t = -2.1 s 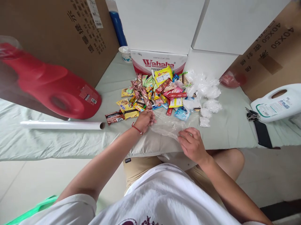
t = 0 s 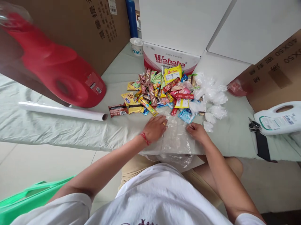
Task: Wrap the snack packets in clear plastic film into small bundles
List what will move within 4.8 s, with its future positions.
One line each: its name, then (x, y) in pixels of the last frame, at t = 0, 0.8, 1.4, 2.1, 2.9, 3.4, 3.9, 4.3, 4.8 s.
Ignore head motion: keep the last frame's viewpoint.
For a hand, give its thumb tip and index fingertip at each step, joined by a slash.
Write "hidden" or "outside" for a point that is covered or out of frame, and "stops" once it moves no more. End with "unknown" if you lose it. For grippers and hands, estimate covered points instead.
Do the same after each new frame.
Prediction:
clear plastic film sheet: (176, 139) (175, 139) (176, 141) (175, 142) (174, 140) (173, 138) (171, 138) stops
yellow snack packet: (182, 104) (197, 109) (173, 132) (173, 132) (173, 132) (173, 132) (165, 130) (163, 131) (163, 133)
pink snack packet: (180, 92) (180, 92) (180, 92) (180, 91) (181, 128) (168, 134) (166, 134) (166, 134) (167, 132)
left hand: (166, 128)/(167, 123) (162, 126)/(164, 118) (160, 126)/(164, 118) (159, 125)/(162, 117) (159, 125)/(162, 117) (159, 124)/(161, 117) (158, 124)/(160, 116) stops
right hand: (188, 128)/(189, 130) (201, 109)/(203, 110) (180, 103)/(183, 105) (173, 98)/(183, 93) (187, 121)/(187, 118) (168, 140)/(164, 126) (164, 142)/(167, 124) (162, 141)/(167, 127) (166, 139)/(166, 124)

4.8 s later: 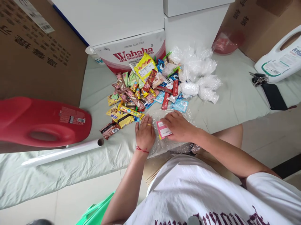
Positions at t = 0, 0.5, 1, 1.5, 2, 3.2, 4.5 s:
clear plastic film sheet: (171, 131) (167, 131) (167, 132) (160, 127) (163, 122) (168, 130) (171, 127)
yellow snack packet: (159, 133) (168, 130) (168, 130) (168, 130) (168, 128) (166, 129) (171, 127)
pink snack packet: (165, 129) (168, 128) (168, 128) (168, 128) (168, 127) (166, 129) (172, 127)
left hand: (152, 126)/(152, 117) (144, 131)/(146, 122) (147, 158)/(152, 152) (128, 134)/(127, 135) (162, 134)/(170, 126) unknown
right hand: (166, 136)/(161, 122) (181, 151)/(175, 130) (190, 139)/(187, 141) (184, 119)/(189, 124) (161, 110)/(159, 102) (166, 139)/(159, 141) (179, 122)/(180, 124)

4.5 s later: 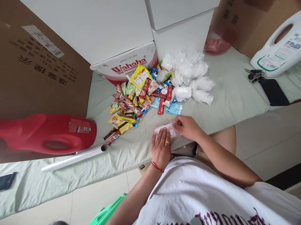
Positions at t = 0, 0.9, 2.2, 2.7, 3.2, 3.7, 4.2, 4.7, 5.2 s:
clear plastic film sheet: (167, 131) (167, 131) (231, 73) (225, 54) (221, 41) stops
yellow snack packet: (167, 131) (167, 131) (232, 73) (225, 54) (221, 41) stops
clear plastic film sheet: (182, 93) (182, 93) (182, 93) (182, 93) (182, 93) (183, 89) (168, 114) (152, 122) (157, 127)
crumpled clear plastic film: hidden hidden hidden hidden hidden hidden (170, 112) (188, 102) (172, 99)
left hand: (168, 142)/(171, 130) (170, 146)/(166, 129) (198, 121)/(198, 121) (200, 127)/(201, 125) (199, 124)/(199, 126) (192, 127)/(194, 130) (162, 117)/(163, 121) (141, 126)/(144, 129) (147, 133)/(147, 136)
right hand: (174, 125)/(175, 127) (177, 144)/(172, 143) (227, 75)/(235, 69) unknown

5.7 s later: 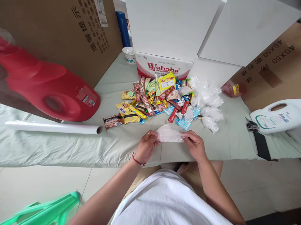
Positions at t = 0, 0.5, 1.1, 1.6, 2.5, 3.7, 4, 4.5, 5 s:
clear plastic film sheet: (236, 89) (236, 89) (236, 89) (236, 89) (236, 89) (237, 98) (238, 105) stops
yellow snack packet: (236, 89) (236, 89) (236, 89) (236, 89) (236, 89) (237, 98) (238, 105) stops
clear plastic film sheet: (170, 134) (159, 128) (174, 145) (160, 148) (156, 147) (162, 143) (163, 142) (168, 128) (170, 135)
crumpled clear plastic film: hidden (181, 148) (183, 141) (175, 135) (209, 118) hidden hidden hidden hidden
red translucent plastic bag: (230, 88) (230, 88) (230, 88) (230, 88) (230, 88) (231, 96) (235, 103) stops
left hand: (159, 134)/(155, 137) (153, 131)/(146, 130) (170, 136)/(169, 142) (154, 130)/(151, 138) (147, 130)/(145, 136) unknown
right hand: (184, 137)/(180, 136) (196, 148)/(192, 152) (192, 145)/(189, 150) (178, 141)/(174, 136) (216, 113)/(212, 111) (233, 105)/(234, 104) (240, 115)/(241, 111) (168, 137)/(166, 137) (180, 132)/(179, 133)

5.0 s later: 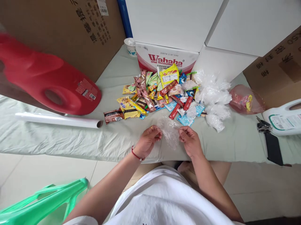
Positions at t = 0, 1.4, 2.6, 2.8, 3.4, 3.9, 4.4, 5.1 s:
clear plastic film sheet: (169, 133) (170, 132) (178, 142) (188, 141) (191, 140) (182, 144) (168, 144) (166, 149)
left hand: (162, 129)/(159, 132) (159, 124)/(162, 130) (176, 140)/(171, 144) (175, 149)/(171, 140) (187, 152)/(181, 151) (165, 140)/(162, 143) (144, 140)/(139, 139) (151, 129)/(148, 133)
right hand: (180, 130)/(180, 132) (175, 141)/(171, 142) (183, 138)/(181, 138) (194, 133)/(193, 135) (194, 127)/(197, 127) (196, 140)/(196, 141) (195, 142)/(196, 144) (197, 146)/(201, 151)

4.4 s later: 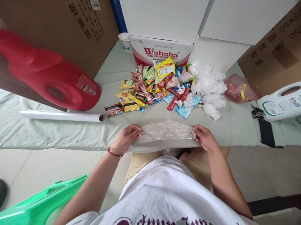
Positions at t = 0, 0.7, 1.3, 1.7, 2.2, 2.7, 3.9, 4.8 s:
clear plastic film sheet: (167, 132) (165, 136) (153, 132) (160, 131) (166, 135) (170, 133) (164, 131) (180, 135)
left hand: (144, 129)/(140, 129) (150, 119)/(148, 123) (177, 130)/(172, 134) (172, 124)/(168, 127) (168, 164)/(172, 165) (168, 140)/(174, 140) (155, 113)/(152, 120) (160, 118)/(162, 116)
right hand: (192, 129)/(194, 131) (195, 132)/(198, 137) (181, 133)/(183, 138) (183, 132)/(185, 130) (179, 112)/(179, 116) (179, 111)/(178, 116) (170, 136)/(169, 134) (157, 141)/(154, 130)

